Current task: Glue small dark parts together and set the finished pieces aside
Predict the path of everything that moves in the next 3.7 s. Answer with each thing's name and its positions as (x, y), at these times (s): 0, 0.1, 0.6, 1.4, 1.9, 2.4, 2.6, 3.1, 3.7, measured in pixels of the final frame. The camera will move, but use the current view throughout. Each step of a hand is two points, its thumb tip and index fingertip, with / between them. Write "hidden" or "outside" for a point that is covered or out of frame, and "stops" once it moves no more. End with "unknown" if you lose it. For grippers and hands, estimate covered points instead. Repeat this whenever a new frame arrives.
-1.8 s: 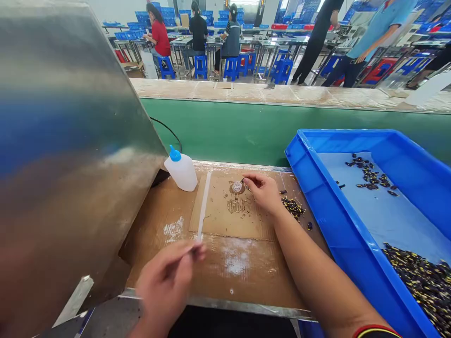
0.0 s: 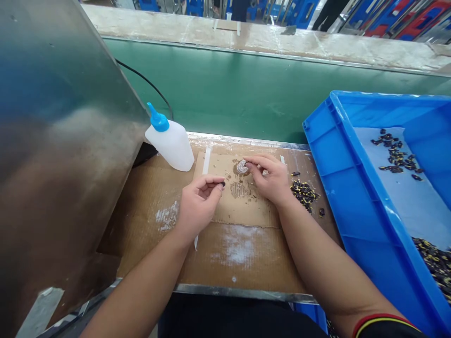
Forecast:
small black-and-yellow part: (245, 163) (245, 164) (252, 159) (253, 180) (246, 185) (245, 192) (241, 196) stops
small dark shell piece: (223, 184) (223, 184) (222, 181) (227, 183) (237, 187) (228, 189) (229, 189) (230, 191) (234, 192)
left hand: (224, 186)/(224, 181) (223, 186)/(224, 181) (225, 183)/(221, 175) (230, 191)/(225, 184) (234, 195)/(238, 189) (230, 189)/(224, 190) (230, 190)/(223, 191) (231, 194)/(224, 192) (234, 196)/(227, 191)
right hand: (250, 164)/(243, 161) (250, 163)/(243, 161) (257, 161)/(253, 156) (256, 181)/(256, 178) (251, 191)/(251, 187) (249, 200)/(247, 191) (247, 203)/(244, 197) (245, 204)/(243, 198) (244, 203)/(240, 198)

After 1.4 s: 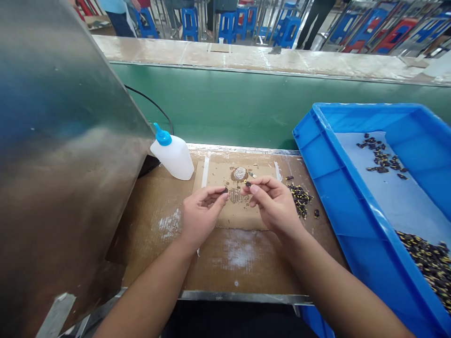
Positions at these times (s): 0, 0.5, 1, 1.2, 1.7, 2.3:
small black-and-yellow part: (248, 185) (243, 190) (241, 196) (238, 200) stops
small dark shell piece: (225, 190) (235, 193) (226, 194) (227, 194) (228, 196) (232, 197)
left hand: (228, 197)/(224, 190) (232, 200)/(235, 195) (228, 195)/(223, 196) stops
right hand: (251, 186)/(251, 183) (247, 195)/(247, 192) (245, 203)/(243, 195) (244, 206)/(240, 201) stops

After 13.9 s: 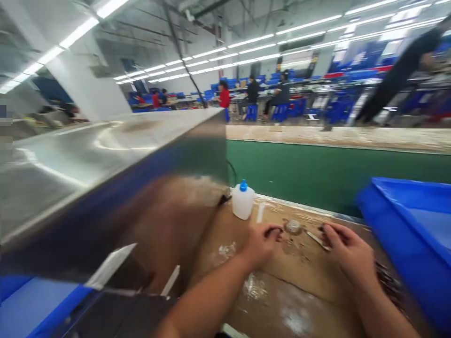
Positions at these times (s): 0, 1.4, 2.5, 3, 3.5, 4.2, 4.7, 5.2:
small black-and-yellow part: (321, 229) (298, 219) (301, 218) (316, 216) (328, 235) (318, 241) (325, 243) (319, 246)
small dark shell piece: (280, 231) (278, 222) (278, 222) (278, 220) (294, 227) (311, 241) (302, 236) (300, 235)
left hand: (284, 227)/(287, 229) (281, 225)/(278, 224) (281, 225)/(278, 224) (280, 218)/(276, 221) (297, 225)/(291, 229) (308, 247)/(310, 244) (305, 237)/(298, 237) (302, 233)/(296, 238)
right hand: (323, 220)/(323, 226) (301, 221)/(297, 218) (305, 220)/(302, 216) (319, 219)/(316, 215) (335, 234)/(333, 233) (324, 238)/(318, 239) (330, 239)/(326, 235) (322, 249)/(322, 244)

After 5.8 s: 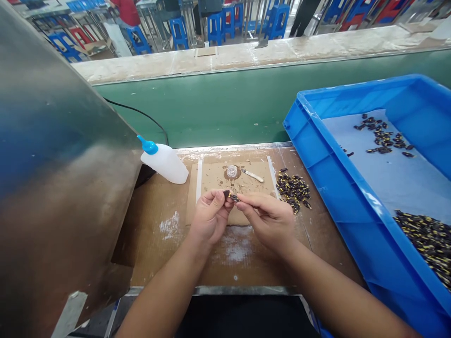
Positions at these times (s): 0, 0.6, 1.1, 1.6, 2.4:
small dark shell piece: (226, 193) (228, 194) (230, 193) (232, 194) (236, 192)
left hand: (224, 193)/(226, 197) (225, 193)/(225, 199) (229, 193)/(227, 198) (232, 195)/(229, 198) (238, 199)/(240, 195)

